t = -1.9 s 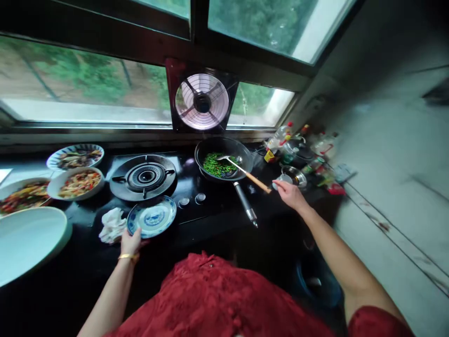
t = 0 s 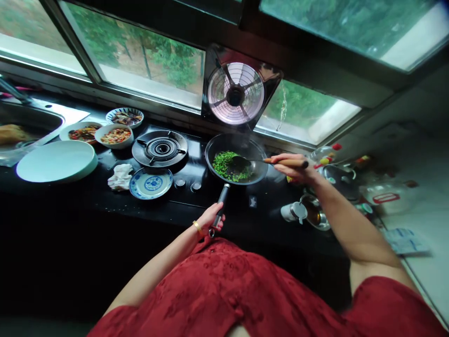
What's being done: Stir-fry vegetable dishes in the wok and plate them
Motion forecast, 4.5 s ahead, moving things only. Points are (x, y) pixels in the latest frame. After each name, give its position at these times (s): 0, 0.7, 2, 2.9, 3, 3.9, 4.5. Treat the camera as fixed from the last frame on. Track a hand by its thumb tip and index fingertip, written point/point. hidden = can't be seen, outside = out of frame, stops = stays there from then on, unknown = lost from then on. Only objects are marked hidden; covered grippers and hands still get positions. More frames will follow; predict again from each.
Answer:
metal spatula with wooden handle: (267, 161) (264, 146) (273, 146) (275, 154) (273, 152) (279, 153) (252, 165)
left hand: (223, 202)/(224, 208) (223, 202)/(222, 208) (222, 201)/(222, 207) (221, 204)/(222, 207) (221, 204)/(222, 206) (225, 208)/(226, 194) (224, 212)/(222, 195)
right hand: (278, 168)/(276, 164) (271, 147)/(271, 145) (277, 145)/(278, 144) (280, 161)/(276, 160) (275, 158)/(271, 156) (280, 155)/(277, 157) (260, 176)/(255, 173)

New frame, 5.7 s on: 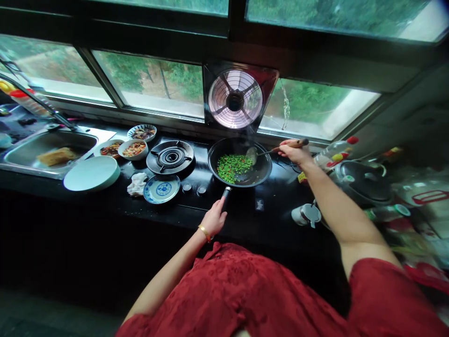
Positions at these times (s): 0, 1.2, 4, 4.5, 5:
blue and white patterned plate: (162, 188) (162, 188) hidden hidden (189, 217)
metal spatula with wooden handle: (275, 150) (265, 150) (277, 157) (255, 178) (242, 186)
left hand: (225, 213)/(225, 196) (204, 219)/(204, 217) unknown
right hand: (275, 145)/(277, 147) (265, 156)/(262, 154) (284, 164)/(280, 161) (263, 193)/(254, 191) (306, 230)/(311, 227)

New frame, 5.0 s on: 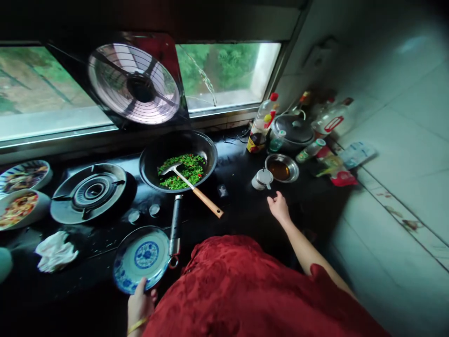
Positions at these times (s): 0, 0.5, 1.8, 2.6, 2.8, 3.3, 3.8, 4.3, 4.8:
blue and white patterned plate: (142, 259) (192, 237) (249, 190) stops
metal spatula with wooden handle: (194, 188) (194, 188) (195, 187) (211, 137) (209, 135) (195, 159) (219, 138) (199, 139) (200, 158)
small white lidded seasoning jar: (262, 180) (256, 161) stops
left hand: (151, 270)/(152, 276) (189, 251)/(189, 262) (200, 234)/(203, 234) (184, 224)/(180, 215) (183, 225)/(180, 216) (183, 225)/(179, 216) (173, 224)/(177, 220) (164, 245)/(168, 241) (158, 253)/(163, 248)
right hand: (267, 196)/(269, 190) (253, 169)/(252, 171) (207, 201)/(201, 203) (209, 130)/(213, 130) (206, 134)/(208, 132) (203, 165)/(196, 163) (215, 129)/(217, 128) (203, 137)/(203, 135) (207, 155)/(207, 153)

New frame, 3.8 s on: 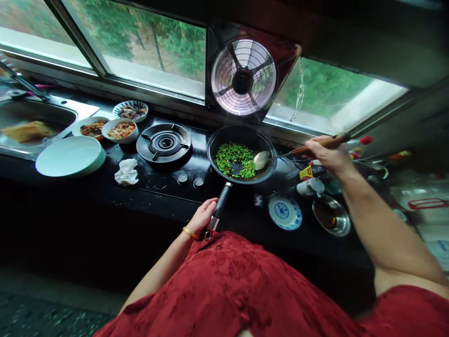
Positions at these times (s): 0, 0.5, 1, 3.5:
metal spatula with wooden handle: (293, 152) (270, 143) (273, 161) (281, 167)
left hand: (218, 202)/(219, 200) (203, 213)/(203, 211) (195, 216)/(195, 214) outside
right hand: (303, 143)/(305, 143) (281, 144)/(282, 142) (292, 164)/(290, 161) (295, 180)/(295, 173)

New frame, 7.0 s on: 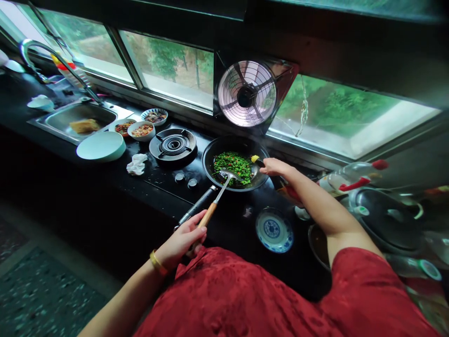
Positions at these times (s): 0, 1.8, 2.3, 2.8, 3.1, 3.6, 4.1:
metal spatula with wooden handle: (215, 202) (231, 202) (239, 192) (258, 174) (271, 163) (235, 168) (269, 163)
dark sauce bottle with yellow cap: (282, 183) (317, 185) (313, 189) stops
left hand: (210, 229)/(207, 210) (231, 227)/(218, 211) (244, 209)/(245, 207) (197, 210)/(201, 205) (198, 210)/(198, 211) stops
right hand: (260, 171)/(264, 171) (325, 173)/(326, 174) (274, 205)/(268, 192) unknown

